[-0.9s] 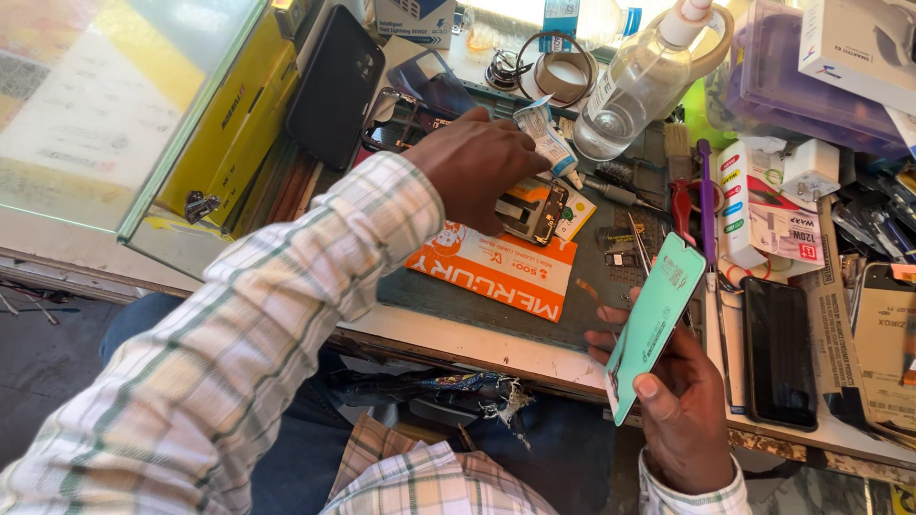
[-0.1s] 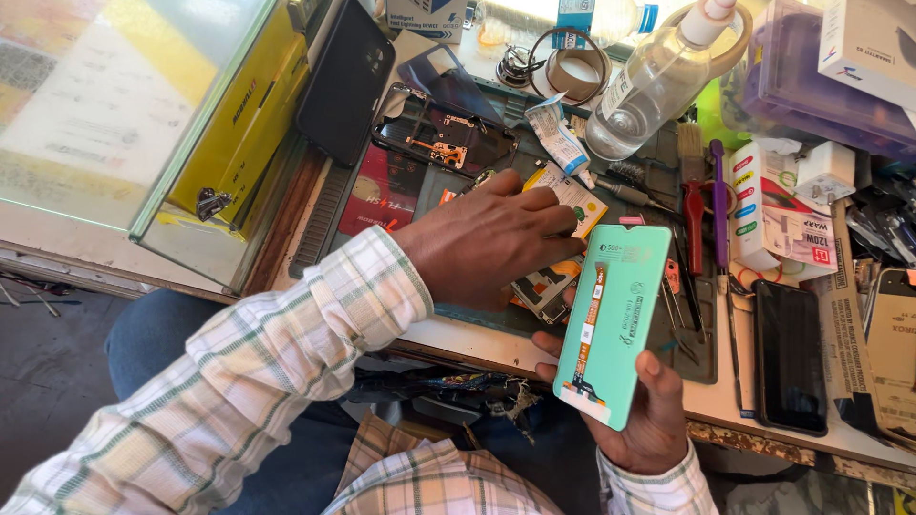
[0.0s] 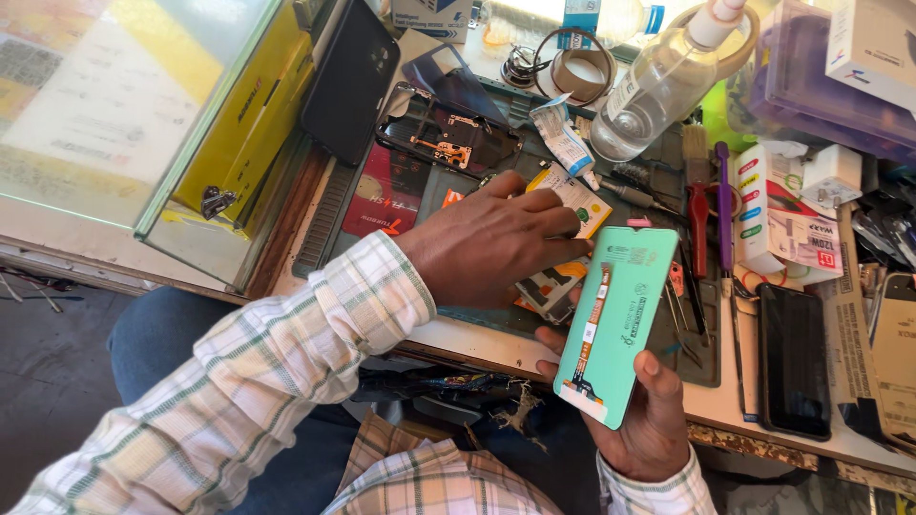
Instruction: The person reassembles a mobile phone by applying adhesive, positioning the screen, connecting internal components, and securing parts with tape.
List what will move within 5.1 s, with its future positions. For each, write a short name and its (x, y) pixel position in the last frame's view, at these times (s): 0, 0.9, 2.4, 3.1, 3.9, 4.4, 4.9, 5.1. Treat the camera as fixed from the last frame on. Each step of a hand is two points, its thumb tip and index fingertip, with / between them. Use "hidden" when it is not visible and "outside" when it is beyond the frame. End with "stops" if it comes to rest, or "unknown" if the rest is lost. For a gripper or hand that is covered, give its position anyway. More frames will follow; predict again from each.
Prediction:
replacement phone screen with green backing: (615, 325) (576, 390) (554, 316) (516, 293) (502, 288) (468, 267) (478, 263) (478, 260)
phone body chassis: (544, 283) (540, 259) (482, 290) (489, 291) (484, 289) (452, 275) (464, 270) (467, 268)
left hand: (521, 278)/(586, 244) (516, 234)/(484, 212) (468, 312)/(464, 199) (489, 328)/(487, 219) (496, 322)/(492, 217) (430, 248)/(450, 201) (416, 231)/(443, 196) (417, 230)/(454, 209)
right hand: (651, 355)/(600, 287) (538, 463)/(593, 344) (554, 400)/(565, 298) (517, 368)/(523, 269) (503, 370)/(519, 274) (500, 360)/(518, 287) (534, 330)/(542, 287) (535, 322)/(545, 284)

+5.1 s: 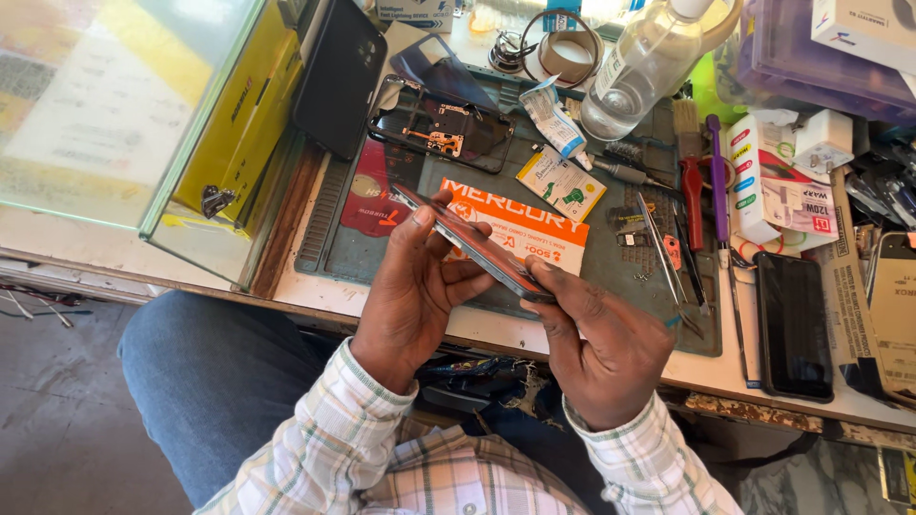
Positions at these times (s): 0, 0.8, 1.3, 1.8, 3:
phone body chassis: (467, 249) (472, 267) (470, 266) (471, 267) (456, 272)
left hand: (415, 214)/(451, 193) (408, 206)/(470, 203) (411, 208)/(474, 205) (414, 209)/(476, 201) (426, 194)/(496, 188)
right hand: (536, 298)/(545, 259) (533, 300)/(561, 261) (525, 303)/(557, 276) (524, 308)/(560, 273) (502, 322)/(524, 294)

